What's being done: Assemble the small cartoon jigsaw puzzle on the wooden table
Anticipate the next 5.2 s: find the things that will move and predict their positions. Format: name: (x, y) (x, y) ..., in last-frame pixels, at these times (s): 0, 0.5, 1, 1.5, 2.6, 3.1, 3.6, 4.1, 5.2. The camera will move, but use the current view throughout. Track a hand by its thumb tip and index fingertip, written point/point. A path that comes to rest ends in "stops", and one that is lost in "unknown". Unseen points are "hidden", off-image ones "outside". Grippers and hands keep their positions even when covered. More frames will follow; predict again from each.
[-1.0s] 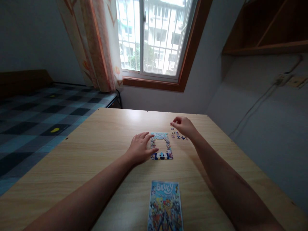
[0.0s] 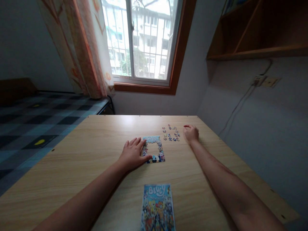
small light blue jigsaw piece: (169, 136) (170, 136) (170, 135) (170, 134) (153, 154) (154, 154) (154, 154) hidden (154, 155)
left hand: (151, 156)/(146, 141) (145, 145)/(144, 139) (145, 144)/(142, 138) (144, 144)/(142, 138) (150, 158)/(149, 141) (149, 154)/(148, 141) (150, 156)/(155, 154) (151, 157)/(154, 158) (137, 140)/(140, 138)
right hand: (185, 129)/(184, 127) (172, 133)/(170, 132) (171, 135)/(170, 134) (171, 133)/(171, 133) (154, 154)/(151, 154) (158, 139)/(158, 140) (189, 126)/(187, 124) (184, 129)/(180, 128) (171, 140)/(171, 139)

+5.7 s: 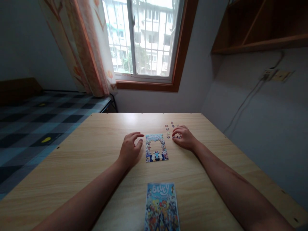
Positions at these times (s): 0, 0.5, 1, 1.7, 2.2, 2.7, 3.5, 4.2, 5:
small dark blue jigsaw piece: (174, 136) (166, 131) (153, 143) (153, 142) (155, 146) (160, 152) stops
small blue and white jigsaw piece: (178, 137) (178, 137) (178, 137) (178, 137) hidden hidden hidden (178, 137) (172, 143)
left hand: (141, 139)/(144, 137) (146, 142)/(149, 140) (152, 146)/(151, 143) (151, 145)/(152, 142) (154, 148)/(154, 146) (156, 156)/(158, 154) (156, 157)/(158, 155) (156, 157)/(157, 155) (147, 141)/(149, 142)
right hand: (174, 138)/(173, 138) (166, 131)/(164, 128) (153, 144)/(156, 142) (154, 142)/(155, 139) (157, 148)/(154, 150) (165, 152)/(161, 155) (163, 148)/(160, 151) (180, 137)/(177, 136) (173, 145)/(172, 144)

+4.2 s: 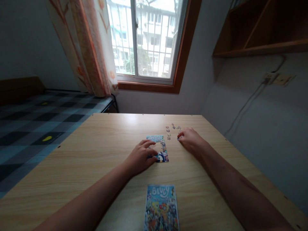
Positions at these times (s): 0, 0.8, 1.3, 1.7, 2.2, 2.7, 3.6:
small blue and white jigsaw piece: (179, 139) (172, 145) (155, 148) (155, 149) (153, 154) stops
left hand: (156, 158)/(158, 157) (147, 142)/(150, 142) (154, 150)/(156, 147) (155, 153)/(156, 149) (152, 157)/(153, 154) (152, 151)/(152, 148) (152, 151)/(152, 144)
right hand: (180, 139)/(177, 137) (174, 146)/(173, 145) (154, 151)/(156, 146) (155, 151)/(157, 146) (163, 140)/(163, 141) (161, 144)/(160, 145) (157, 151)/(155, 149)

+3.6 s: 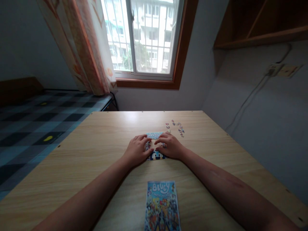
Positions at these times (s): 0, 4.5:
left hand: (152, 148)/(152, 141) (139, 134)/(141, 134)

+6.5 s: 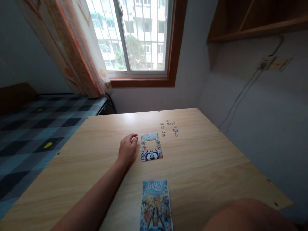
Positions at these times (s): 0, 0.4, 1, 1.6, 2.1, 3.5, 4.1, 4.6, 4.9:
small multicolored jigsaw piece: (177, 130) (177, 130) (177, 128) (182, 134) (178, 133) (155, 146) (155, 148) stops
left hand: (136, 137)/(137, 136) (136, 138)/(137, 136) (136, 138)/(138, 136) (138, 138)/(139, 137) (142, 139)/(143, 136) (153, 148)/(154, 147) stops

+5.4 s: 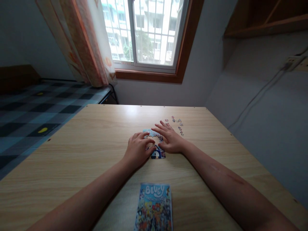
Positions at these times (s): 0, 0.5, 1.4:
left hand: (154, 147)/(154, 144) (151, 140)/(153, 140) (155, 147)/(157, 145)
right hand: (160, 144)/(151, 130) (165, 132)/(160, 120) (188, 121)/(186, 114)

